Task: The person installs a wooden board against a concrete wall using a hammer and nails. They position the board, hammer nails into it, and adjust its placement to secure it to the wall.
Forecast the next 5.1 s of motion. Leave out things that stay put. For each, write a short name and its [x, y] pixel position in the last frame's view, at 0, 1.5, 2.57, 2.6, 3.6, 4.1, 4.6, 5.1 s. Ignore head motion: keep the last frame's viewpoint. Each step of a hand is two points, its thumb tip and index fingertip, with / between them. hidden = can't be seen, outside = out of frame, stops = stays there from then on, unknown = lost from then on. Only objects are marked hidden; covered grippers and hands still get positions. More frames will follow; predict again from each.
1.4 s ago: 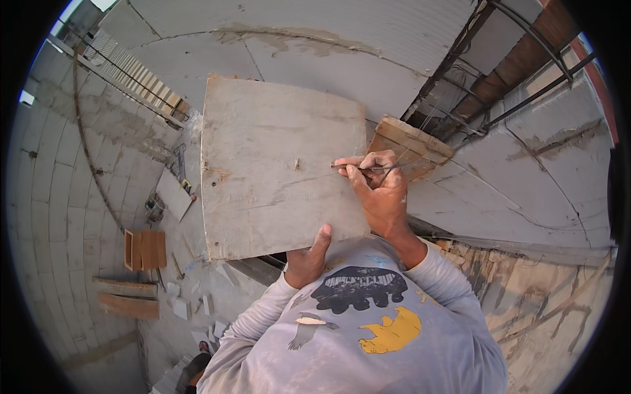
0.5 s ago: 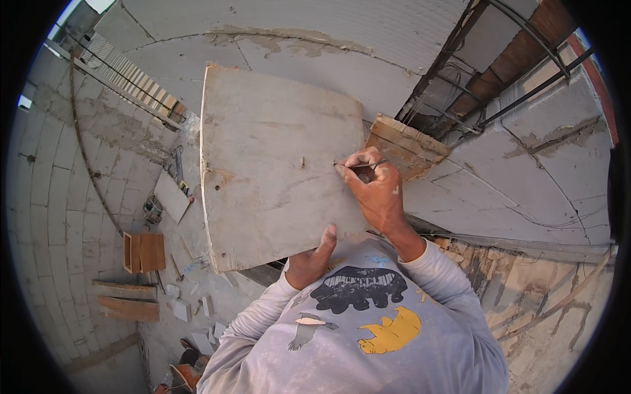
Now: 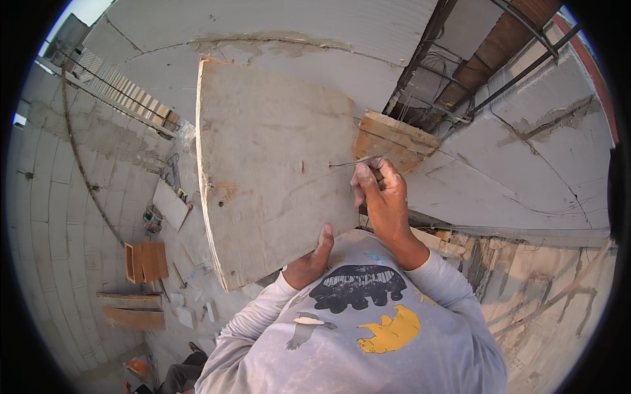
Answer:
plywood board: [279, 169] [278, 160] [277, 164] [277, 164] [278, 165] [284, 166] [293, 162] [307, 160]
thin tie wire: [363, 161] [375, 157] [374, 135] [374, 135] [343, 137] [350, 139] [346, 143] [350, 144]
left hand: [329, 230]/[322, 218] [330, 226]/[322, 213] [330, 227]/[318, 210] [330, 227]/[319, 210] [333, 226]/[323, 213] [346, 231]/[340, 220] [351, 229]/[348, 220] [357, 228]/[356, 223]
right hand: [356, 171]/[357, 168] [353, 179]/[342, 180] [339, 155]/[331, 151] [338, 155]/[331, 151] [317, 157]/[314, 153] [322, 160]/[318, 158] [328, 163]/[330, 156] [341, 159]/[340, 142]

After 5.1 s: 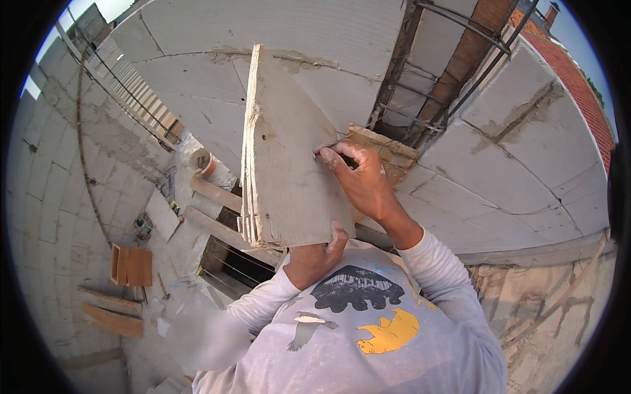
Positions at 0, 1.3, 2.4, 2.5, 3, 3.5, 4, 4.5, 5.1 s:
plywood board: [296, 163] [320, 183] [410, 98] [408, 106] [420, 171] [418, 191] [417, 205] [425, 183] [433, 119]
thin tie wire: [333, 145] [349, 164] [391, 189] [393, 195] [401, 214] [426, 161] [434, 176] [434, 162] [416, 198]
left hand: [338, 227]/[337, 224] [323, 211]/[327, 191] [360, 250]/[348, 242] [362, 251]/[352, 242] [362, 248]/[382, 235] [378, 168]/[398, 185] [388, 181]/[406, 196] [400, 170]/[415, 179] [403, 124]/[412, 148]
right hand: [324, 154]/[325, 145] [354, 246]/[365, 205] [477, 144]/[484, 128] [474, 146]/[483, 130] [470, 184]/[483, 175] [461, 199]/[484, 201] [399, 211]/[416, 199] [400, 203]/[413, 188] [406, 227]/[409, 219]

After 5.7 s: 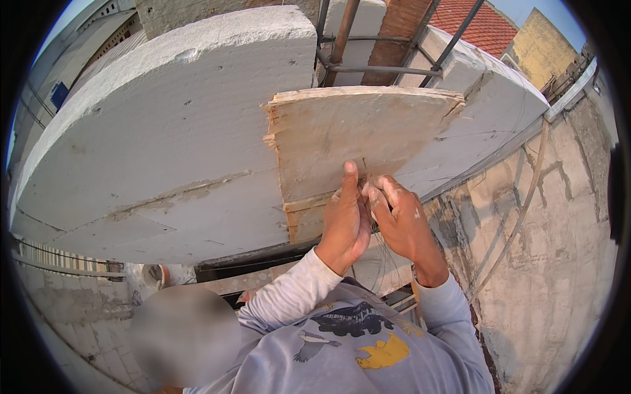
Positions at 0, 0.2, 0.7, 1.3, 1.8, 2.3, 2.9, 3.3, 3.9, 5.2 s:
plywood board: [355, 138] [350, 138] [342, 128] [322, 123] [318, 115] [285, 111] [306, 116] [289, 113] [263, 121] [286, 229]
thin tie wire: [371, 197] [371, 198] [381, 197] [362, 186] [355, 192] [382, 178] [326, 207] [312, 211] [363, 191] hidden
left hand: [343, 166]/[368, 178] [341, 166]/[366, 175] [374, 182]/[396, 160] [363, 126]/[420, 108] [349, 178]/[374, 159] [351, 181]/[371, 164] [343, 179]/[366, 166] [336, 175]/[359, 165] [322, 174]/[347, 164] [247, 293]/[244, 288]
right hand: [373, 192]/[371, 190] [376, 195]/[371, 194] [374, 194]/[370, 183] [372, 189]/[362, 189] [368, 198]/[359, 202] [395, 195]/[385, 193] [347, 219]/[341, 216] [341, 224]/[332, 223] [395, 193]/[376, 208] [340, 272]/[343, 270]

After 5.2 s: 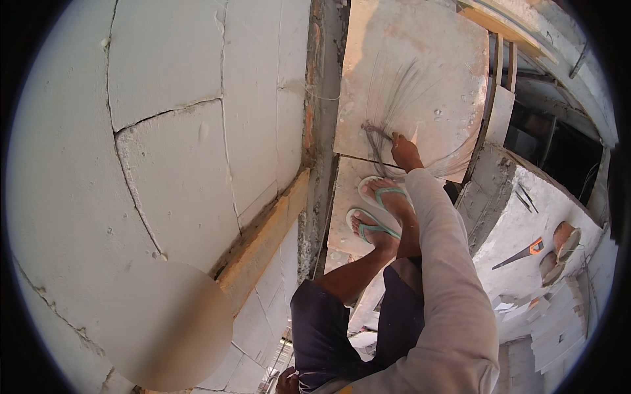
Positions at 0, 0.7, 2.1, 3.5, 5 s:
left hand: [297, 377]/[294, 369] [298, 348]/[298, 344] unknown
right hand: [393, 144]/[394, 135] [387, 154]/[391, 148] unknown

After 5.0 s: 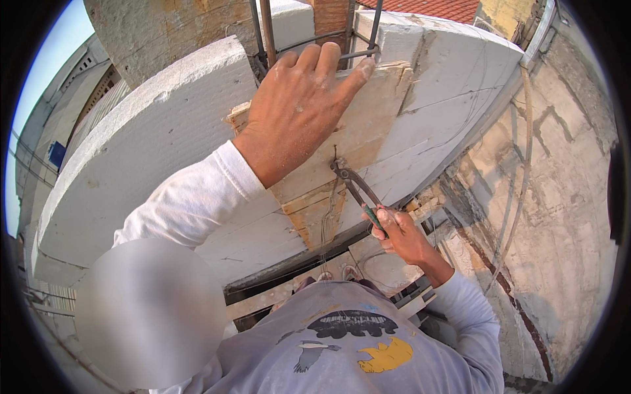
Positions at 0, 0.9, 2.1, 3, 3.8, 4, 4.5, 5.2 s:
thin tie wire: [332, 192] [329, 191] [343, 194] [373, 170] stops
steel pincers: [357, 190] [352, 187] [368, 187] [357, 191] [358, 210] [354, 223] [361, 206] [258, 219]
left hand: [333, 112]/[370, 61] [347, 84]/[388, 34] [359, 28]/outside [357, 35]/[378, 1] [324, 116]/[328, 75] [324, 114]/[327, 75] [316, 115]/[324, 76] [285, 222]/[282, 226]
right hand: [379, 211]/[365, 217] [364, 211]/[368, 204] [387, 215]/[392, 190] [379, 212]/[371, 219] [371, 237]/[366, 223] [370, 247]/[365, 233] [366, 231]/[374, 217] [351, 230]/[356, 203]

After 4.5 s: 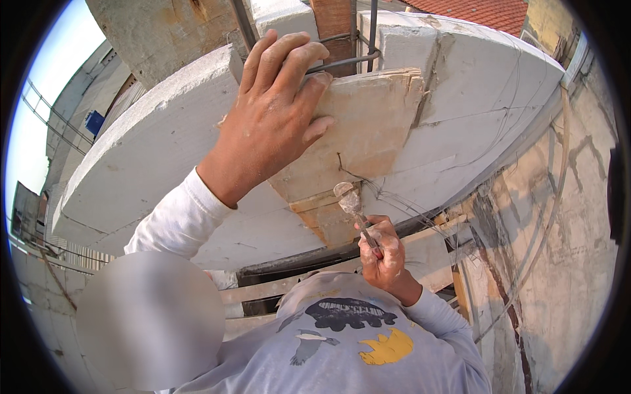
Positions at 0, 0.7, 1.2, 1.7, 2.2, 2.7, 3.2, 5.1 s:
thin tie wire: [375, 187] [375, 187] [348, 188] [354, 171] [349, 185] [345, 166] stops
steel pincers: [359, 219] [225, 218] [248, 240] [254, 247] [283, 233] [473, 195] [556, 53] hidden
left hand: [318, 122]/[324, 84] [286, 221]/[283, 225] [299, 229]/[287, 224] [274, 243]/[270, 240] [298, 239]/[292, 232] [442, 228]/[441, 182] [504, 54]/[534, 18] unknown
right hand: [361, 245]/[368, 233] [340, 241]/[346, 216] [355, 211]/[352, 193] [359, 171]/[354, 181] [345, 196]/[353, 191] [442, 222]/[445, 188] [540, 63]/[543, 57] unknown

